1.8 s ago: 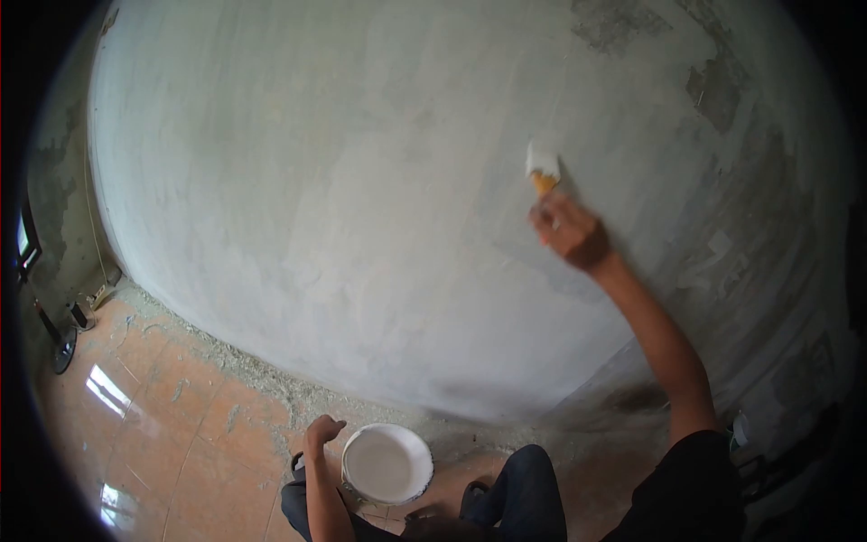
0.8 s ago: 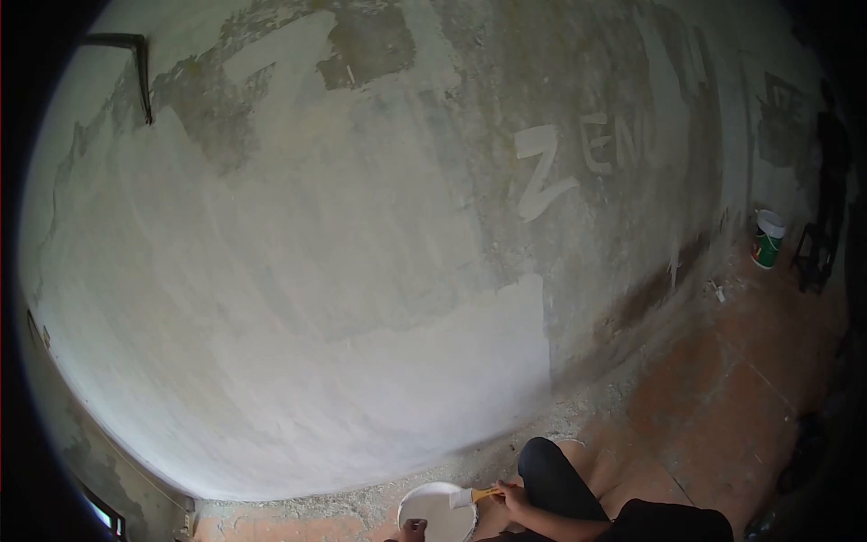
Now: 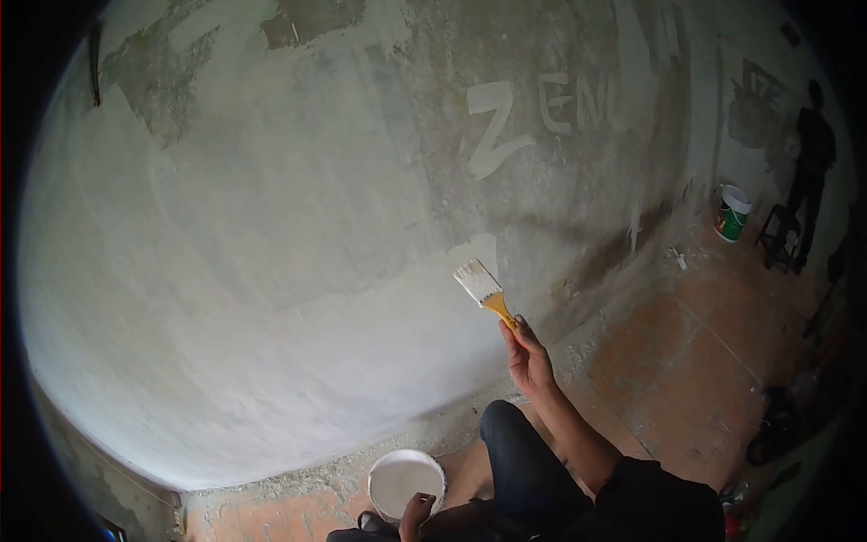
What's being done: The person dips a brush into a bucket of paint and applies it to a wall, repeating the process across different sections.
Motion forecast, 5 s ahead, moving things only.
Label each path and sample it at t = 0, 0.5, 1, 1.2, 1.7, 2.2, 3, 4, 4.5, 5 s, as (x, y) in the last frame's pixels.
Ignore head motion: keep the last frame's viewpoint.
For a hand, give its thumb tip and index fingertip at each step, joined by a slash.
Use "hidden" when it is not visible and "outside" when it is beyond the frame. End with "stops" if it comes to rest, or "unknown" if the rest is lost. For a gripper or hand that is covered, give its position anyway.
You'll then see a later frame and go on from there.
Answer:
paintbrush with yellow handle: (492, 298) (502, 188) (389, 54) (387, 67) (396, 98) (408, 126) (359, 71) (321, 96) (328, 116) (358, 83)
left hand: (433, 497)/(426, 498) (437, 507)/(432, 509) stops
right hand: (522, 330)/(519, 320) (527, 224)/(525, 212) (417, 86)/(404, 73) (414, 98)/(403, 90) (422, 131)/(415, 129) (440, 148)/(429, 142) (389, 101)/(376, 91) (347, 119)/(338, 117) (360, 140)/(354, 140) (389, 109)/(377, 104)

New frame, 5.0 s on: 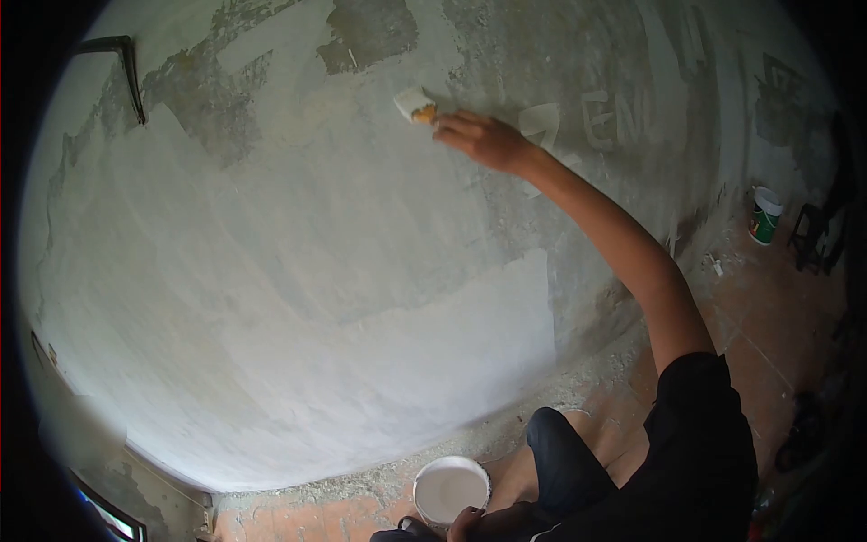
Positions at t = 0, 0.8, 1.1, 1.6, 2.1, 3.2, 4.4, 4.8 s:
paintbrush with yellow handle: (423, 112) (390, 137) (443, 116) (470, 141) (497, 235) (459, 101) (473, 89) (461, 97)
right hand: (454, 138)/(442, 133) (421, 167)/(419, 166) (485, 145)/(470, 141) (504, 167)/(490, 162) (523, 263)/(512, 257) (481, 127)/(476, 138) (491, 111)/(497, 108) (473, 123)/(480, 128)

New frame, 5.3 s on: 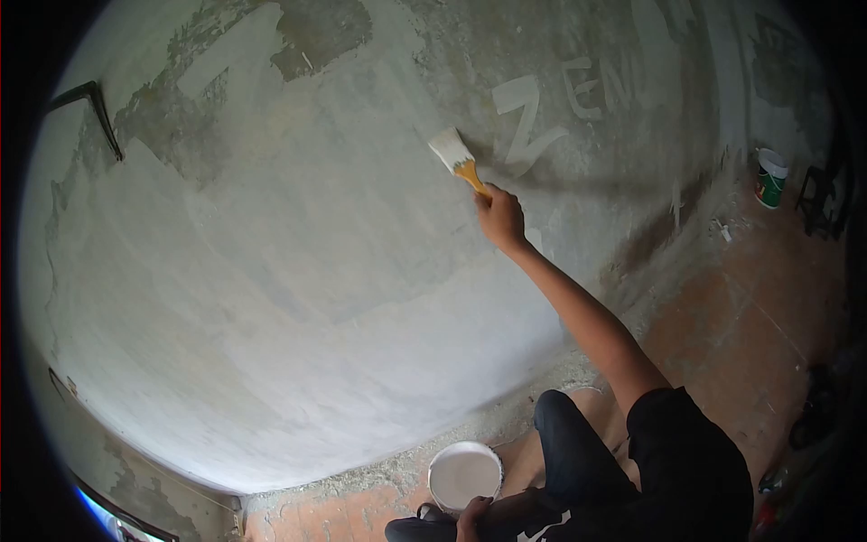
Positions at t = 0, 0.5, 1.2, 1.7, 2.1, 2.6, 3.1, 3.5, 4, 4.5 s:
paintbrush with yellow handle: (463, 167) (500, 239) (464, 198) (460, 153) (480, 242) (475, 239) (478, 263) (455, 311) (477, 225) (495, 238)
right hand: (477, 195)/(484, 198) (509, 263)/(513, 261) (478, 217)/(485, 229) (476, 175)/(481, 189) (492, 258)/(494, 269) (487, 256)/(490, 266) (492, 281)/(495, 289) (466, 325)/(472, 333) (490, 243)/(494, 254) (507, 255)/(508, 264)

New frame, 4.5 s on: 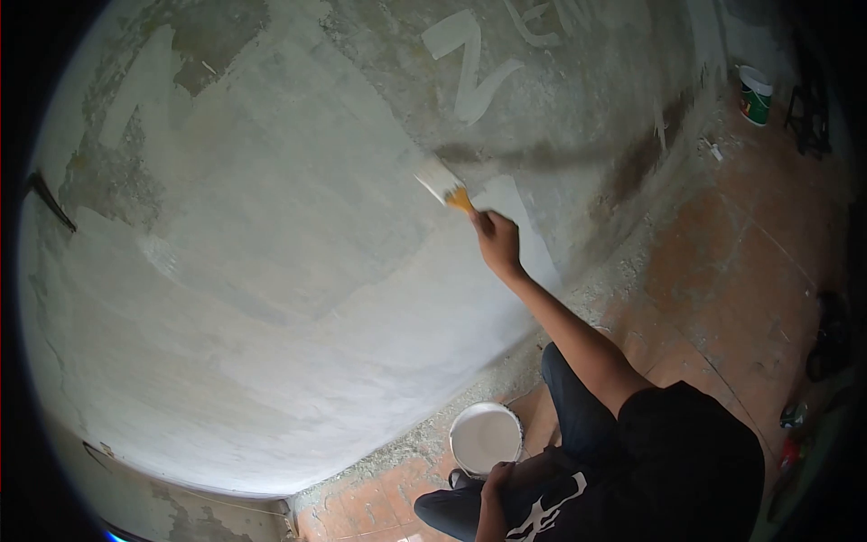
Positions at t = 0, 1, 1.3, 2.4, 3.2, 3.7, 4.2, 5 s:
paintbrush with yellow handle: (457, 198) (470, 207) (502, 247) (460, 180) (497, 198) (532, 186) (484, 228) (474, 204)
right hand: (473, 215)/(478, 223) (485, 222)/(492, 234) (517, 258)/(521, 273) (479, 202)/(488, 199) (517, 204)/(527, 205) (542, 201)/(548, 205) (503, 241)/(510, 239) (493, 214)/(495, 226)

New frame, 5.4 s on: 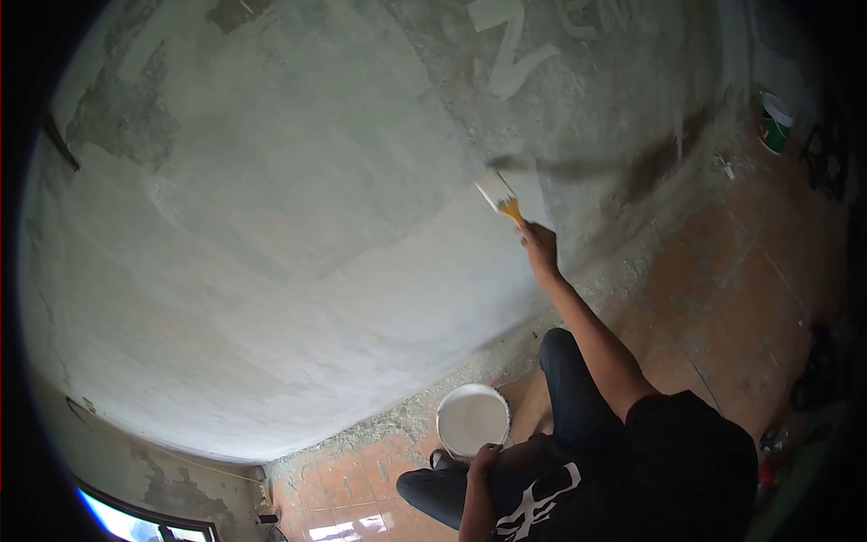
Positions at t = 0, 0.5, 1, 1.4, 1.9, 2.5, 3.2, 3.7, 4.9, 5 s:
paintbrush with yellow handle: (507, 206) (514, 236) (520, 238) (498, 398) (491, 389) (495, 393) (497, 393) (489, 402) (188, 155) (188, 157)
left hand: (501, 445)/(497, 447) (502, 444)/(498, 446) (502, 444)/(498, 445) (495, 437)/(494, 438) (491, 450)/(487, 450) (495, 446)/(492, 445) (498, 436)/(495, 435) (500, 438)/(496, 439) (491, 418)/(497, 427) (491, 419)/(497, 427)
right hand: (524, 221)/(517, 234) (527, 247)/(524, 260) (526, 251)/(530, 269) (510, 397)/(512, 407) (506, 397)/(511, 406) (507, 397)/(511, 406) (508, 398)/(514, 406) (504, 405)/(512, 413) (196, 145)/(220, 145) (197, 147)/(220, 146)

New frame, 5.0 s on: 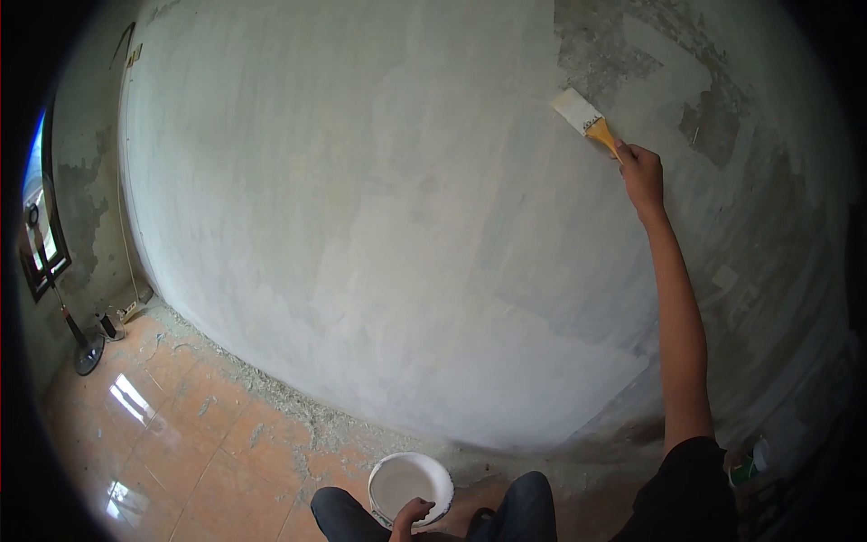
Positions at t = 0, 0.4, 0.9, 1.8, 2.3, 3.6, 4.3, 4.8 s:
paintbrush with yellow handle: (596, 129) (604, 158) (599, 178) (585, 217) (627, 147) (593, 134) (567, 180) (558, 198)
right hand: (619, 143)/(617, 164) (630, 167)/(633, 181) (623, 179)/(638, 198) (609, 215)/(624, 227) (650, 165)/(660, 170) (616, 118)/(620, 111) (574, 214)/(573, 203) (577, 185)/(582, 181)

